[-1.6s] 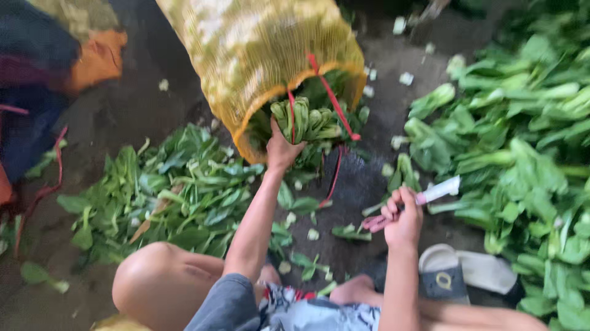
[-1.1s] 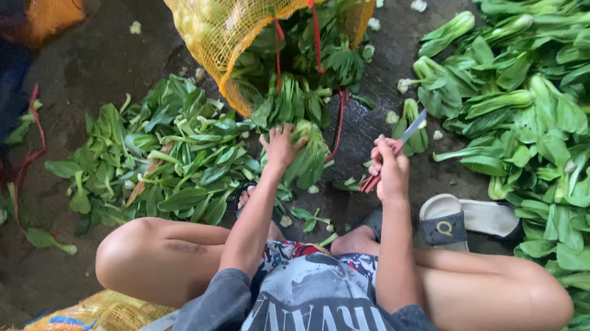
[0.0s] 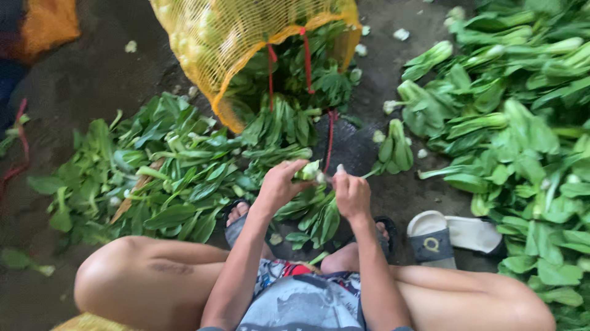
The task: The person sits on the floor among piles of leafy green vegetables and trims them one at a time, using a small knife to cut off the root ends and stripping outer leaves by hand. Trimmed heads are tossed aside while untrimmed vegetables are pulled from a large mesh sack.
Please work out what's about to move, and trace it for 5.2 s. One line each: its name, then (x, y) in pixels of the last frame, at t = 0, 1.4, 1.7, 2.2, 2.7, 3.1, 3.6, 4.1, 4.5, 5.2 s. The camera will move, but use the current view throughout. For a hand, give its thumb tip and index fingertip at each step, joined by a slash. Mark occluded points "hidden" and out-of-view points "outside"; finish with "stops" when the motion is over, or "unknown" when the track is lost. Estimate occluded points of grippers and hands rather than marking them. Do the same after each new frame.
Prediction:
small red-handled knife: (331, 179) (355, 163) (350, 168) (372, 159) (385, 188) (451, 167) (399, 175) (352, 183) hidden hidden
bok choy head: (307, 177) (331, 178) (329, 185) (344, 170) (364, 167) (396, 178) (389, 197) (359, 200) (369, 200) (355, 212)
bok choy head: (323, 219) (323, 219) (323, 219) (323, 219) (323, 219) (333, 211) (336, 189) (335, 184) (333, 185) (340, 208)
left hand: (312, 186)/(307, 162) (326, 169)/(327, 159) (327, 169)/(327, 156) (330, 183)/(332, 160) (260, 150)/(251, 146) (347, 203)/(333, 193) (336, 187)/(339, 176) (334, 184)/(339, 174) (330, 188)/(336, 180) (324, 171)/(321, 172)
right hand: (339, 173)/(335, 182) (333, 182)/(337, 170) (331, 188)/(333, 170) (355, 171)/(360, 154) (386, 163)/(395, 151) (430, 169)/(431, 161) (381, 192)/(390, 185) (350, 200)/(360, 187) (356, 204)/(363, 195) (345, 202)/(345, 191)

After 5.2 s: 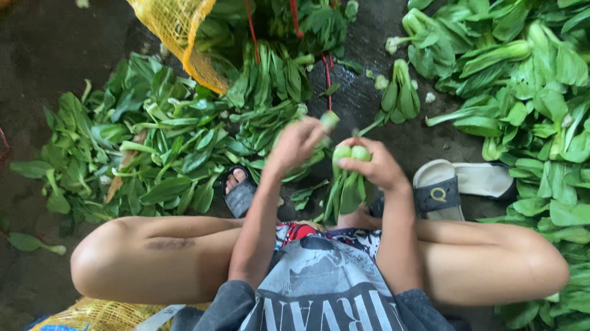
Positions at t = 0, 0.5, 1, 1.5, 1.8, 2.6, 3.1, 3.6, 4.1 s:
small red-handled knife: hidden (544, 178) (356, 130) (353, 133) (381, 127) (554, 169) (357, 136) (356, 139) hidden
bok choy head: hidden (305, 150) (317, 150) (327, 156) (322, 154) hidden hidden hidden hidden
bok choy head: hidden hidden hidden hidden hidden (318, 171) (329, 146) (331, 145) (349, 147)
left hand: (321, 129)/(319, 130) (325, 145)/(314, 134) (322, 129)/(328, 121) (333, 138)/(340, 129) (328, 137)/(335, 127) (325, 171)/(316, 156) (336, 148)/(339, 128) (336, 152)/(339, 136) (332, 131)/(342, 127)
right hand: (346, 161)/(346, 149) outside/(588, 169) (370, 118)/(358, 138) (368, 122)/(360, 135) (389, 121)/(382, 139) outside/(583, 163) (372, 124)/(364, 144) (372, 128)/(365, 147) (352, 141)/(356, 140)

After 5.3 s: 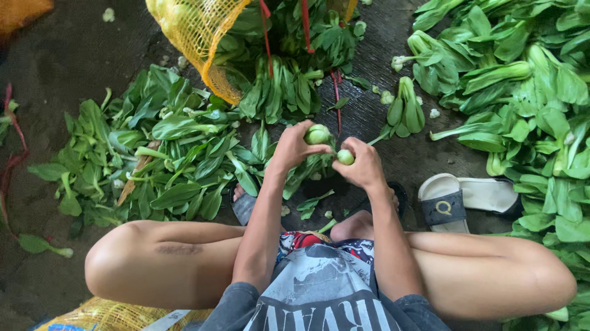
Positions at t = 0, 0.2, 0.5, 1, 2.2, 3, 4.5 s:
small red-handled knife: hidden (339, 148) (339, 149) (378, 128) hidden (385, 124) hidden
bok choy head: (345, 158) (345, 159) (345, 161) (359, 158) (358, 156) (371, 150) hidden
bok choy head: (316, 138) (324, 142) (329, 143) (323, 130) (352, 143) (358, 141) hidden
left hand: (330, 151)/(317, 129) (335, 155)/(329, 138) (338, 157)/(333, 142) (332, 133)/(324, 118) (328, 137)/(333, 121) (322, 135)/(326, 125) (316, 149)/(304, 143)
right hand: (334, 160)/(345, 151) (336, 161)/(349, 153) (336, 160)/(349, 153) (346, 155)/(351, 144) (348, 154)/(354, 130) (355, 148)/(361, 133) outside

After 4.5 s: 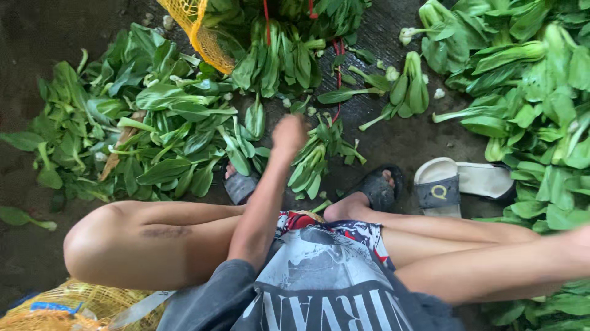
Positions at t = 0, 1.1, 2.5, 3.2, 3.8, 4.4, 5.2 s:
small red-handled knife: hidden (355, 128) hidden (345, 125) (367, 115) (523, 166) (403, 141)
bok choy head: (310, 167) (327, 138) (373, 140) (352, 139) (356, 132) hidden hidden
bok choy head: hidden hidden (328, 145) (332, 132) (343, 128) hidden hidden
bunch of bok choy: (276, 61) (276, 61) (276, 61) (276, 61) (276, 61) (285, 60) (304, 140)
left hand: (312, 126)/(301, 120) (340, 135)/(343, 130) (335, 146)/(327, 134) (336, 127)/(333, 118) (333, 112)/(342, 109) (295, 47)/(243, 42) (316, 130)/(305, 113)
right hand: outside (372, 117)/(362, 133) (363, 139)/(373, 133) (353, 139)/(356, 131) (343, 126)/(341, 122) (544, 152)/(529, 155) (368, 119)/(363, 128)

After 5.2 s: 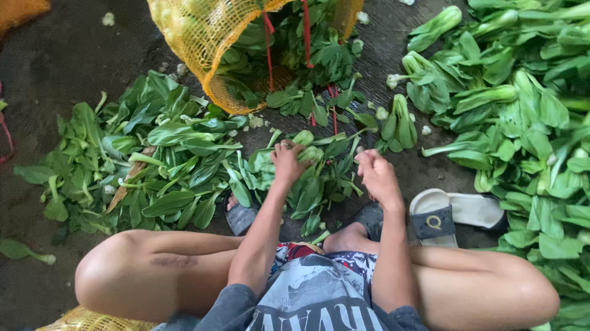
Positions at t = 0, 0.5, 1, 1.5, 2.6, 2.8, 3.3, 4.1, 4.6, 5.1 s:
small red-handled knife: (397, 174) (335, 161) (357, 156) (389, 143) hidden hidden (354, 152) (418, 174) (349, 154) (374, 139)
bok choy head: (312, 162) (316, 167) (321, 163) (351, 176) (348, 171) (349, 170) (339, 171) hidden hidden hidden
bok choy head: hidden (282, 152) (282, 152) (276, 154) (323, 163) (325, 164) (322, 157) hidden hidden hidden
bok choy head: hidden hidden hidden hidden hidden hidden hidden (317, 171) (334, 159) (336, 157)
left hand: (315, 163)/(305, 148) (332, 173)/(322, 157) (334, 173)/(324, 153) (322, 141)/(304, 124) (330, 173)/(329, 155) (327, 174)/(329, 159) (328, 152)/(328, 143) (328, 169)/(317, 154) (339, 157)/(338, 148) (337, 160)/(341, 142)
right hand: (363, 153)/(358, 162) (348, 153)/(342, 166) (367, 150)/(361, 165) (365, 152)/(364, 144) (340, 175)/(352, 162) (345, 174)/(357, 161) (332, 175)/(329, 159) (428, 155)/(412, 158) (362, 148)/(354, 162) (368, 148)/(358, 155)

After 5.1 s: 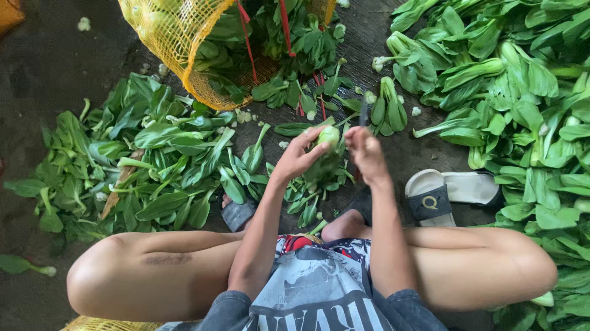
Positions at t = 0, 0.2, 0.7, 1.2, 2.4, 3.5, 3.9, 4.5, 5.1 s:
small red-handled knife: (362, 124) (349, 140) (345, 135) (533, 197) (395, 128) (338, 141) (341, 155) (338, 142) (422, 150)
bok choy head: hidden hidden hidden hidden (278, 159) (318, 147) (327, 151) (330, 171) hidden
bok choy head: hidden hidden hidden hidden (280, 130) (280, 130) (280, 130) (280, 130) (284, 144)
left hand: (327, 148)/(329, 129) (323, 150)/(326, 131) (316, 156)/(309, 134) (297, 105)/(285, 97) (266, 150)/(255, 142) (329, 150)/(322, 138) (334, 156)/(328, 144) (295, 138)/(298, 133) (304, 159)/(294, 141)
right hand: (357, 133)/(348, 142) (330, 147)/(334, 143) (324, 146)/(331, 134) (578, 183)/(556, 185) (381, 119)/(379, 120) (349, 137)/(344, 141) (358, 139)/(348, 153) (338, 160)/(342, 152) (426, 136)/(410, 141)

